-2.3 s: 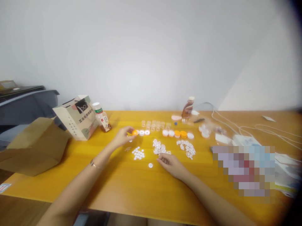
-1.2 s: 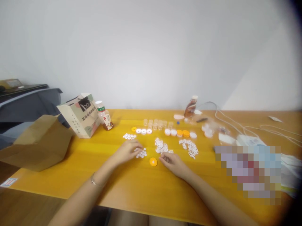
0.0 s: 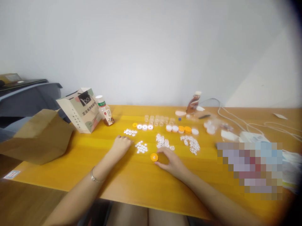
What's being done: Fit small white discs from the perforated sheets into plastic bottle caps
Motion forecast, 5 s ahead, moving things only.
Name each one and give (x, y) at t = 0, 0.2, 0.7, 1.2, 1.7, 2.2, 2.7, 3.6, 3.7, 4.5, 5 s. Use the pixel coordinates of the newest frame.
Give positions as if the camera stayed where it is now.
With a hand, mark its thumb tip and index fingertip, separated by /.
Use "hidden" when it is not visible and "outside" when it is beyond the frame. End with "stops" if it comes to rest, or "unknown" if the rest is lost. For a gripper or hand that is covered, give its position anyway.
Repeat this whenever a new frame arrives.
orange plastic cap: (154, 157) (154, 157) (155, 157) (155, 158) (156, 157) (156, 157) (155, 156) (155, 157) (155, 156) (158, 144) (157, 144)
left hand: (130, 142)/(128, 145) (143, 147)/(142, 147) (153, 155)/(153, 156) (153, 157)/(154, 156) (153, 158)/(156, 156) (151, 158)/(156, 157) (151, 159)/(155, 157) (154, 154)/(156, 156) (154, 153)/(156, 154) (141, 141)/(143, 142) (142, 140)/(141, 142)
right hand: (158, 160)/(157, 154) (158, 160)/(156, 156) (158, 159)/(156, 155) (158, 160)/(155, 155) (158, 158)/(154, 156) (158, 159)/(154, 156) (158, 159)/(154, 158) (157, 159)/(154, 158) (157, 157)/(154, 156) (159, 146)/(161, 144) (158, 147)/(159, 144)

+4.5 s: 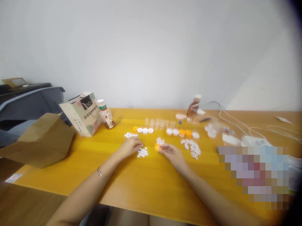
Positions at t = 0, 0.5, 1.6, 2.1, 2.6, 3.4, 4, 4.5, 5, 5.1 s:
orange plastic cap: (158, 148) (157, 148) (158, 151) (159, 151) (160, 151) (156, 155) stops
left hand: (142, 145)/(143, 145) (142, 144)/(142, 146) (152, 154)/(157, 154) (138, 150)/(139, 150) (140, 155)/(139, 156) (152, 155)/(154, 153) (151, 155)/(155, 155) (151, 160)/(156, 154) stops
right hand: (160, 150)/(161, 148) (158, 151)/(160, 148) (158, 154)/(157, 149) (159, 152)/(160, 149) (161, 151)/(163, 149) (157, 156)/(158, 151) (157, 156)/(156, 155) (158, 156)/(157, 155) stops

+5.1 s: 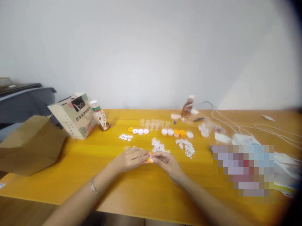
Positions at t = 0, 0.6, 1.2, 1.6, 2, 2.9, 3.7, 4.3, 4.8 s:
orange plastic cap: (150, 158) (151, 155) (158, 148) (157, 149) (157, 149) (156, 155) hidden hidden hidden
white plastic cap: (165, 131) (165, 131) (165, 132) (163, 130) (148, 143) (154, 154) stops
left hand: (145, 161)/(151, 156) (148, 159)/(152, 147) (165, 135)/(166, 130) (162, 131)/(163, 125) (147, 147)/(149, 139) (152, 157)/(157, 151) (149, 158)/(157, 152) (149, 158)/(154, 149) (150, 159)/(155, 150)
right hand: (153, 160)/(152, 157) (153, 158)/(153, 149) (159, 151)/(159, 144) (158, 152)/(158, 144) (157, 152)/(157, 143) (156, 158)/(156, 147) (155, 156)/(151, 153) (157, 154)/(152, 154) (157, 153)/(152, 153)

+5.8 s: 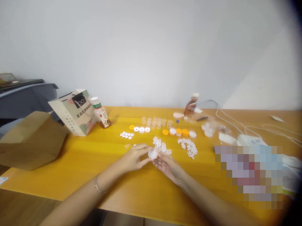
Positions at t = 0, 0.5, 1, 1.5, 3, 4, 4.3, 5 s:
white plastic cap: (153, 154) (153, 157) (149, 149) (145, 168) (147, 168) (147, 168) (147, 168) (146, 165)
left hand: (152, 159)/(156, 150) (151, 160)/(157, 153) (149, 154)/(152, 144) (142, 173)/(146, 169) (152, 161)/(155, 160) (152, 159)/(157, 157) (150, 159)/(156, 158) (150, 169)/(149, 162)

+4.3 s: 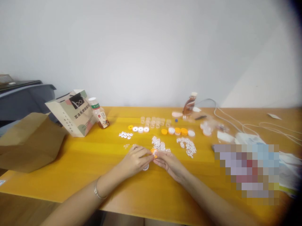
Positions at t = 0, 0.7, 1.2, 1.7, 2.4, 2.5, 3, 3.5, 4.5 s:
orange plastic cap: (154, 154) (156, 149) (155, 150) (155, 154) (155, 153) (156, 154) (155, 152) (151, 161) (151, 166)
white plastic cap: (145, 167) (145, 165) (147, 150) (152, 153) (151, 152) (152, 152) (145, 167) stops
left hand: (149, 159)/(154, 157) (149, 168)/(148, 161) (147, 152)/(149, 145) (151, 157)/(156, 150) (149, 155)/(153, 148) (150, 155)/(155, 149) (146, 174)/(146, 167) (150, 160)/(154, 159) (146, 165)/(151, 165)
right hand: (156, 153)/(154, 152) (159, 148)/(156, 148) (158, 149)/(154, 148) (156, 151)/(152, 151) (157, 151)/(153, 151) (157, 151)/(153, 151) (158, 149)/(154, 151) (151, 161)/(148, 160) (152, 166)/(154, 155)

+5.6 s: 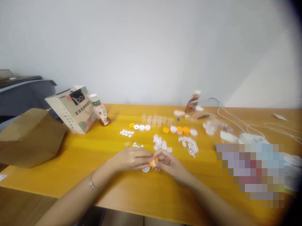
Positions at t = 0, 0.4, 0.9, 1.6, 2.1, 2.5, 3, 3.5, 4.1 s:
orange plastic cap: (153, 163) (156, 154) (156, 150) (157, 153) (156, 155) (157, 155) stops
white plastic cap: (146, 169) (146, 167) (149, 149) (154, 153) (154, 154) (154, 155) stops
left hand: (147, 165)/(153, 162) (147, 169)/(150, 158) (147, 152)/(150, 145) (151, 157)/(158, 148) (150, 158)/(156, 150) (151, 158)/(157, 150) (151, 159)/(156, 151) (152, 158)/(157, 150) (152, 161)/(156, 153)
right hand: (155, 162)/(155, 159) (156, 155)/(155, 148) (157, 154)/(155, 146) (154, 158)/(152, 147) (153, 158)/(150, 150) (154, 159)/(150, 149) (153, 161)/(150, 150) (153, 160)/(150, 150) (154, 162)/(152, 154)

